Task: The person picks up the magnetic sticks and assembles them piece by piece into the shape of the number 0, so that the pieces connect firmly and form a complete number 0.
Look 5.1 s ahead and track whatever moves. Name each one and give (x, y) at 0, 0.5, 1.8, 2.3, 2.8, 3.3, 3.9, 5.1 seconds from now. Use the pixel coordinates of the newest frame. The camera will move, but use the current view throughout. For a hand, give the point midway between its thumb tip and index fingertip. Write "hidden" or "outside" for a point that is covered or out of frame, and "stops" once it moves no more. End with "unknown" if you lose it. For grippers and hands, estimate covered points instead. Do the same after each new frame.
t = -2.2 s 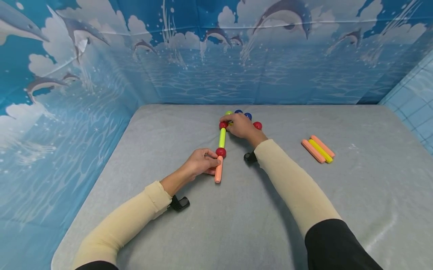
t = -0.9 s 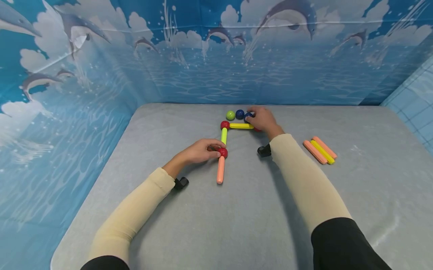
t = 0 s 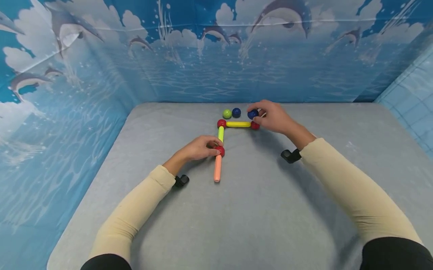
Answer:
blue magnetic ball: (253, 114) (241, 156) (218, 187) stops
left hand: (228, 150) (228, 149) (228, 149) (228, 149) (228, 150) (229, 150) (224, 147) (227, 189)
right hand: (257, 116) (245, 156) (224, 189) (224, 189) (224, 191) (224, 191) (241, 185) (316, 152)

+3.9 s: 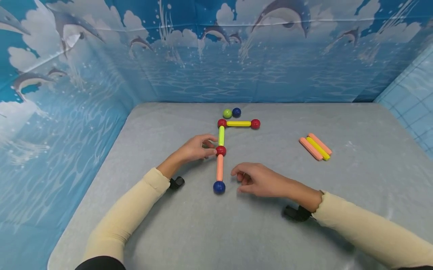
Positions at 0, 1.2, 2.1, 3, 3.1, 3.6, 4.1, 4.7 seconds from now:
pink magnetic stick: (311, 149) (311, 149) (302, 152) (270, 172) (266, 174) (248, 186) (239, 189) (238, 188)
left hand: (224, 147) (227, 188) stops
right hand: (242, 184) (316, 151) (306, 151) (275, 174) (270, 177) (251, 187) (242, 190) (242, 185)

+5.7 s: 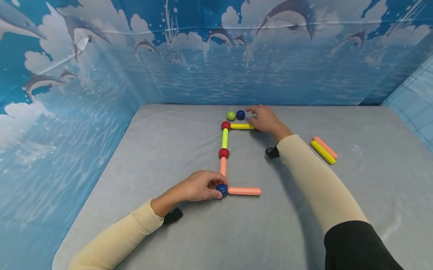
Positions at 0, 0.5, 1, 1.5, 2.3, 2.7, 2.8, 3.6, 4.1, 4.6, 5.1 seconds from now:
blue magnetic ball: (240, 115) (243, 116) (245, 115) (258, 111) (285, 170) (280, 183) (279, 186) (268, 190) (268, 193) stops
left hand: (232, 193) (232, 193) (232, 193) (232, 192) (234, 194) (234, 194) (235, 194) (232, 191) (234, 192) (227, 177) (226, 148)
right hand: (255, 115) (249, 113) (250, 113) (262, 112) (288, 174) (284, 187) (283, 188) (274, 193) (274, 196) (274, 196) (287, 176)

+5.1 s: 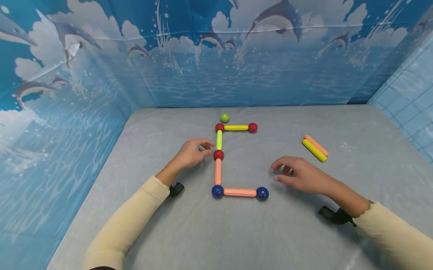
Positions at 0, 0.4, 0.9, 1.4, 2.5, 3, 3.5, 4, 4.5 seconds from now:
yellow magnetic stick: (315, 150) (315, 150) (307, 148) (307, 154) (283, 172) (272, 172) (262, 171) (260, 174) (260, 173)
right hand: (280, 175) (313, 147) (316, 149) (313, 150) (285, 160) (275, 160) (267, 159) (266, 163) (265, 163)

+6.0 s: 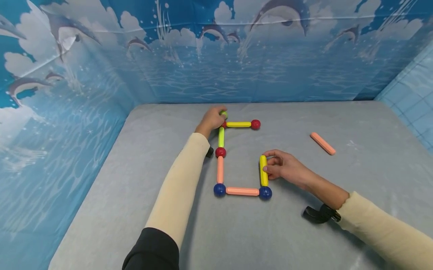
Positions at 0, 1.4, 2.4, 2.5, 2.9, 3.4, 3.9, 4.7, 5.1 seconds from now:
green magnetic ball: (224, 115) (242, 141) (258, 146) (259, 147) (260, 150) (260, 150) stops
left hand: (232, 113) (251, 143) (267, 147) (268, 148) (268, 151) (267, 150) (242, 142) (229, 150) (228, 151)
right hand: (268, 161) (268, 162) (270, 163) (270, 163) (269, 163) (269, 163) (271, 165) (271, 165) (291, 150)

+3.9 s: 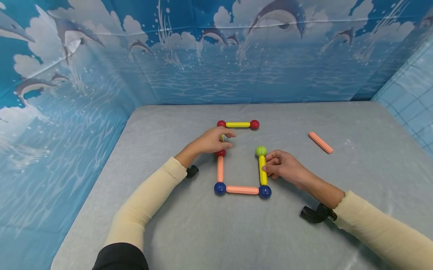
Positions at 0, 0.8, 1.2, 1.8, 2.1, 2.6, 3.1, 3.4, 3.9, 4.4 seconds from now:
pink magnetic stick: (321, 143) (321, 143) (321, 143) (319, 142) (318, 140) (313, 138) (295, 134) (282, 128) (262, 130) (257, 134)
left hand: (241, 142) (228, 150) stops
right hand: (270, 164) (270, 164) (289, 149) (327, 138) (326, 139) (319, 135) (297, 126) (286, 120) (268, 122) (263, 128)

